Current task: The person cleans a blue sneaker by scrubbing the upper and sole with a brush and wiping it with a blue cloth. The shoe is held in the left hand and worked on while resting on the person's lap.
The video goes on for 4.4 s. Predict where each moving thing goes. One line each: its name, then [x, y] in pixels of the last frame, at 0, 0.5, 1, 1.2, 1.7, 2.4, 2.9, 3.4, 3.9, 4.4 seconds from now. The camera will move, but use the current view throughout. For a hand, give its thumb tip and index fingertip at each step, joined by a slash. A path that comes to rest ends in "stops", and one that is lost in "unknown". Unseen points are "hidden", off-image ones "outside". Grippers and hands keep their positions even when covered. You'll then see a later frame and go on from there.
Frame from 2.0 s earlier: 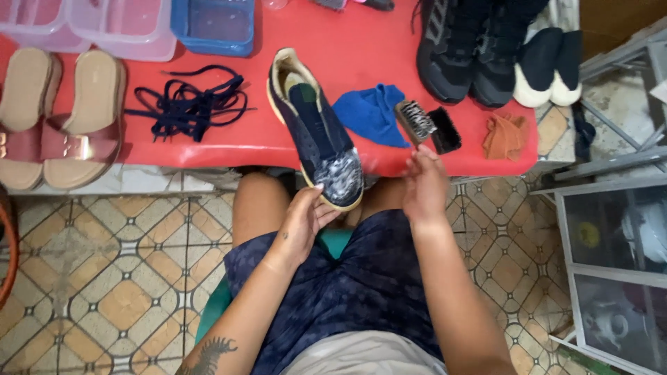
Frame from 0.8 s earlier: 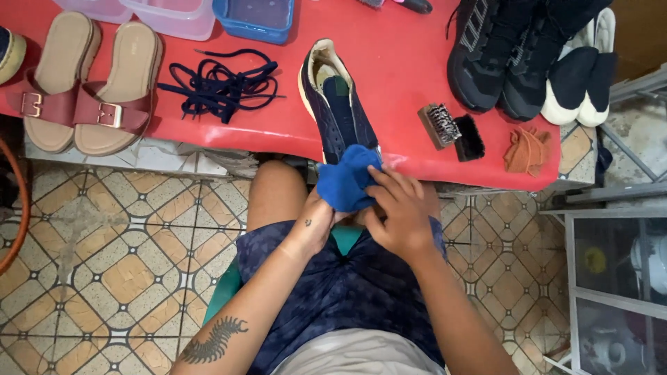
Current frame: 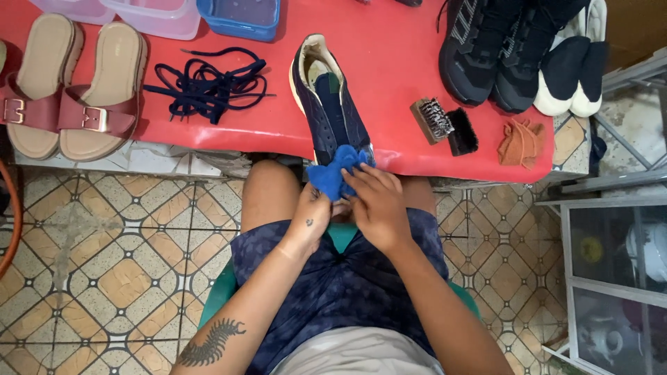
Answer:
blue cloth: [338, 172] [371, 142] [360, 166] [357, 178] [392, 149] [351, 141] [347, 143] [348, 147] [338, 139] [365, 148]
left hand: [338, 177]/[341, 177] [315, 162]/[341, 173] [311, 163]/[339, 170] [311, 163]/[338, 172] [309, 162]/[338, 172] [312, 162]/[340, 171] [311, 161]/[340, 170] stops
right hand: [354, 193]/[341, 172] [376, 152]/[381, 136] [364, 177]/[360, 170] [356, 196]/[363, 187] [399, 155]/[408, 142] [369, 169]/[358, 145] [352, 168]/[337, 149] [360, 164]/[338, 151] [357, 168]/[332, 144] [390, 163]/[375, 150]

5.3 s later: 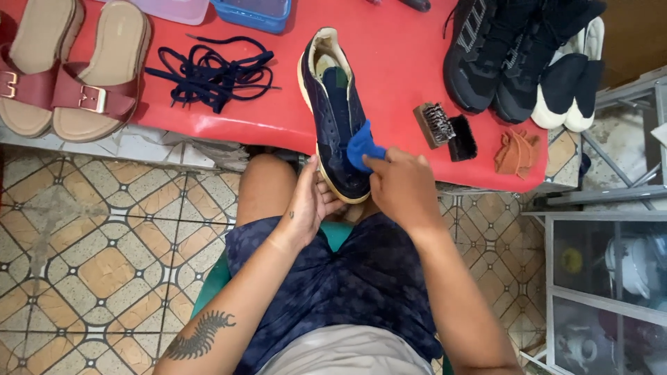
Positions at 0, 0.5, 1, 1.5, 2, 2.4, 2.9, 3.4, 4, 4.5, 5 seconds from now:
blue cloth: [364, 149] [354, 170] [348, 175] [361, 158] [360, 167] [346, 160] [382, 126] [363, 133] [377, 153] [393, 149] [367, 186]
right hand: [378, 173]/[365, 165] [372, 190]/[350, 186] [371, 193]/[352, 193] [382, 179]/[355, 172] [382, 186]/[368, 175] [371, 174]/[349, 151] [405, 155]/[387, 127] [386, 157]/[368, 138] [391, 159]/[376, 144] [401, 150]/[394, 127] [366, 199]/[365, 182]

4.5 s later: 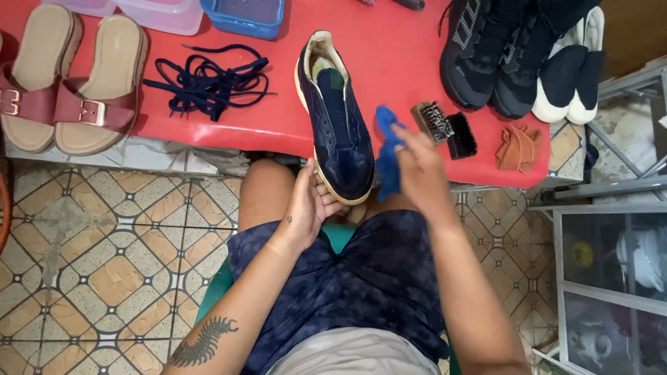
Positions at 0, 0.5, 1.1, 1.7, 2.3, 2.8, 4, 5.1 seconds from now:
blue cloth: [389, 151] [365, 188] [342, 184] [332, 183] [388, 97] stops
left hand: [309, 158]/[340, 171] [308, 160]/[338, 170] [305, 161]/[334, 181] [305, 158]/[342, 168] [343, 180]/[333, 179] [336, 174]/[324, 174] [336, 175]/[323, 171] [318, 157]/[319, 163]
right hand: [399, 151]/[391, 128] [366, 201]/[364, 184] [354, 211]/[343, 183] [347, 204]/[339, 197] [399, 129]/[407, 92] [372, 157]/[382, 128] [324, 64]/[318, 76] [427, 150]/[455, 140]

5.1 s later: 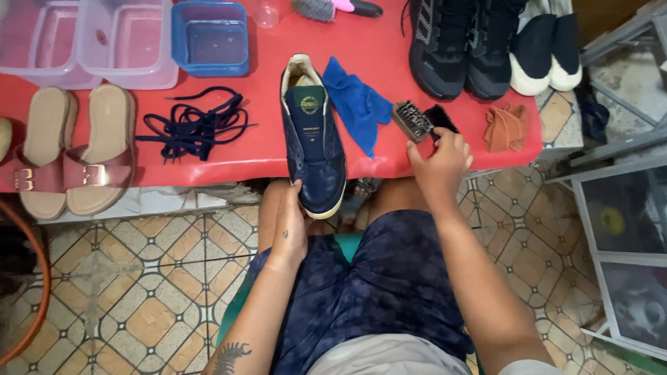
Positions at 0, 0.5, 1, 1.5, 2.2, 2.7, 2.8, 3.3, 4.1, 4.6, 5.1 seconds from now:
wooden scrub brush: [413, 121] [412, 123] [414, 166] [374, 181] [343, 212] [361, 194] [347, 212] [364, 184] [343, 166] [354, 185] [358, 196]
right hand: [411, 147]/[435, 132] [408, 147]/[428, 140] [433, 161]/[436, 155] [395, 178]/[392, 160] [326, 229]/[331, 201] [343, 207]/[354, 182] [328, 228]/[335, 198] [343, 199]/[352, 170] [327, 191]/[325, 159] [337, 201]/[343, 173] [335, 215]/[345, 186]

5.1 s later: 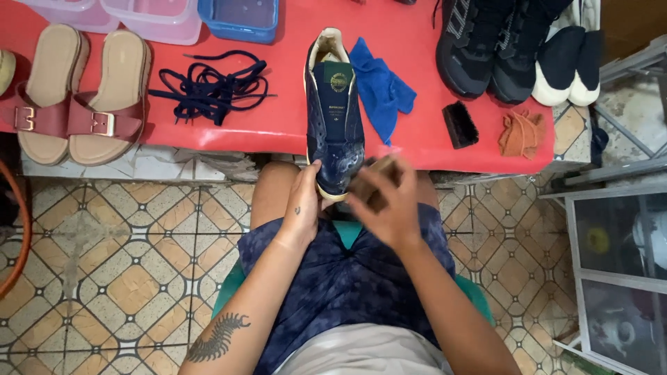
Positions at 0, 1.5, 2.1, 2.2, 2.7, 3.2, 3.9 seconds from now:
wooden scrub brush: [374, 180] [380, 178] [379, 179] [377, 184] [384, 174] [369, 185] [382, 169]
right hand: [347, 196]/[363, 168] [354, 191]/[367, 166] [357, 190]/[369, 166] [352, 198]/[366, 173] [364, 184]/[378, 160] [345, 205]/[355, 174] [359, 181]/[373, 155]

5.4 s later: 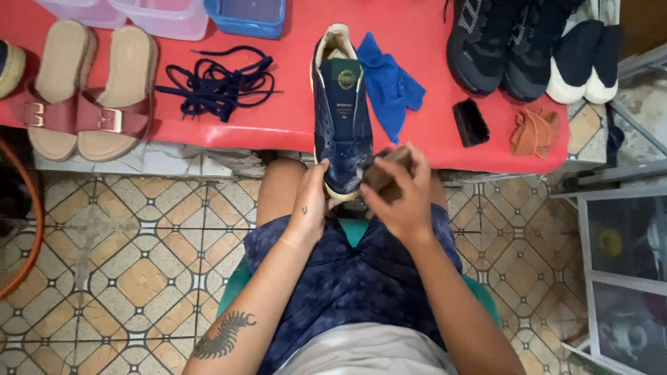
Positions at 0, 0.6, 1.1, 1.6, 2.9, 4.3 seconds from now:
wooden scrub brush: [386, 172] [383, 178] [387, 169] [378, 173] [365, 178] [363, 178]
right hand: [365, 186]/[378, 160] [355, 192]/[370, 163] [364, 181]/[378, 155] [355, 188]/[367, 160] [343, 199]/[350, 169] [344, 200]/[352, 170]

